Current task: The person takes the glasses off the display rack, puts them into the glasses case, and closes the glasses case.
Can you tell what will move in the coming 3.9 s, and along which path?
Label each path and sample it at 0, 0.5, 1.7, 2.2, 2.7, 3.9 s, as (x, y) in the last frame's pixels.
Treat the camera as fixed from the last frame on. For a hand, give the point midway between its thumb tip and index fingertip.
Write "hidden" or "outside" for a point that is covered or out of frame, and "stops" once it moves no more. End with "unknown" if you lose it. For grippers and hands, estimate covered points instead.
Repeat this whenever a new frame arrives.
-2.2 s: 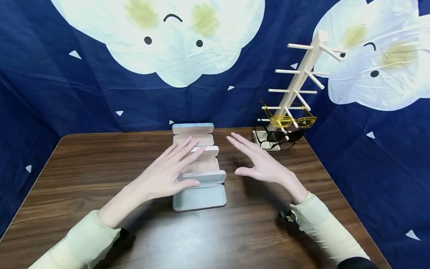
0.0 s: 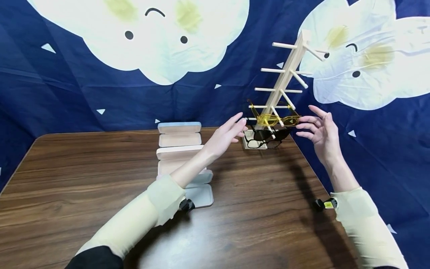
yellow glasses: (280, 120) (280, 120) (279, 120) (282, 121) (283, 127) (235, 138)
left hand: (238, 116) (242, 109) (252, 119) (254, 118) (253, 120) (203, 128)
right hand: (313, 108) (308, 106) (292, 116) (297, 116) (299, 123) (254, 133)

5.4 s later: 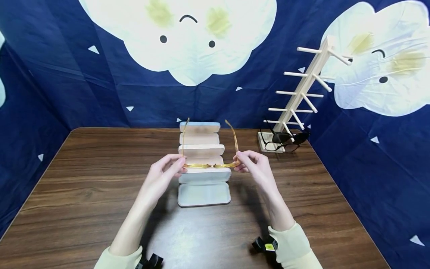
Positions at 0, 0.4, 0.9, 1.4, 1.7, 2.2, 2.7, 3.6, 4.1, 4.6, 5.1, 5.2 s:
left hand: (179, 159) (178, 164) (179, 165) (177, 160) (179, 158) (180, 160) (181, 161) (183, 163) (184, 164) (186, 168) stops

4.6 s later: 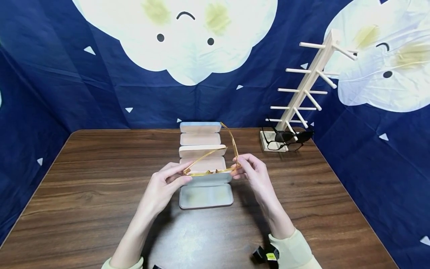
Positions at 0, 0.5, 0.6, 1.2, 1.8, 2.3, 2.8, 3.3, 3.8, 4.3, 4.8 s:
left hand: (185, 170) (185, 171) (186, 172) (186, 172) (183, 169) (182, 169) (182, 169) (180, 169) (178, 169) (179, 170) (178, 175)
right hand: (230, 160) (231, 159) (231, 159) (231, 158) (226, 158) (226, 159) (225, 161) (226, 162) (224, 165) (225, 169) (223, 173)

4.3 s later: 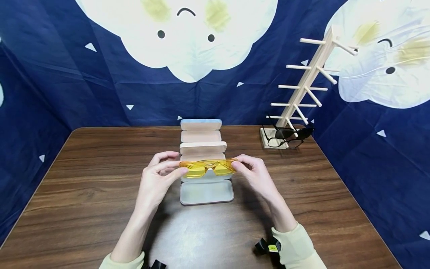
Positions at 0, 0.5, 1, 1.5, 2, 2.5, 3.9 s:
yellow glasses: (210, 167) (208, 172) (208, 178) (208, 183) (207, 187) stops
left hand: (179, 167) (179, 171) (180, 179) (180, 184) (179, 187) stops
right hand: (225, 166) (223, 169) (224, 174) (223, 180) (222, 184) stops

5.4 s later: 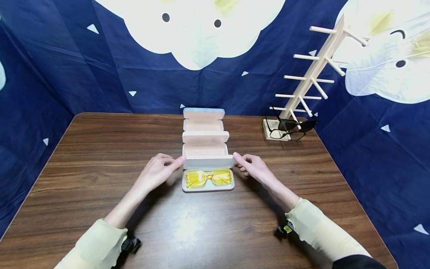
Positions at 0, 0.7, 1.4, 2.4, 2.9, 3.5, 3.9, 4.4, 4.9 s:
left hand: (173, 161) (181, 160) (182, 163) (180, 164) (182, 168) (182, 170) (181, 171) (180, 176) (181, 181)
right hand: (230, 160) (226, 161) (224, 162) (224, 165) (224, 168) (224, 171) (225, 172) (222, 176) (222, 180)

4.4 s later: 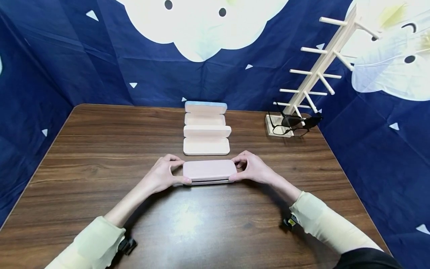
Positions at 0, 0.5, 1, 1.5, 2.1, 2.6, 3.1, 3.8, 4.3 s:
pink glasses case with gray lining: (210, 172) (210, 172) (210, 174) (210, 175) (226, 174) stops
left hand: (181, 171) (182, 176) (181, 176) (183, 170) (205, 163) (224, 154) (243, 145) (266, 131) (274, 122)
right hand: (223, 172) (223, 176) (223, 176) (226, 167) (244, 161) (269, 150) (289, 143) (309, 134) (320, 125)

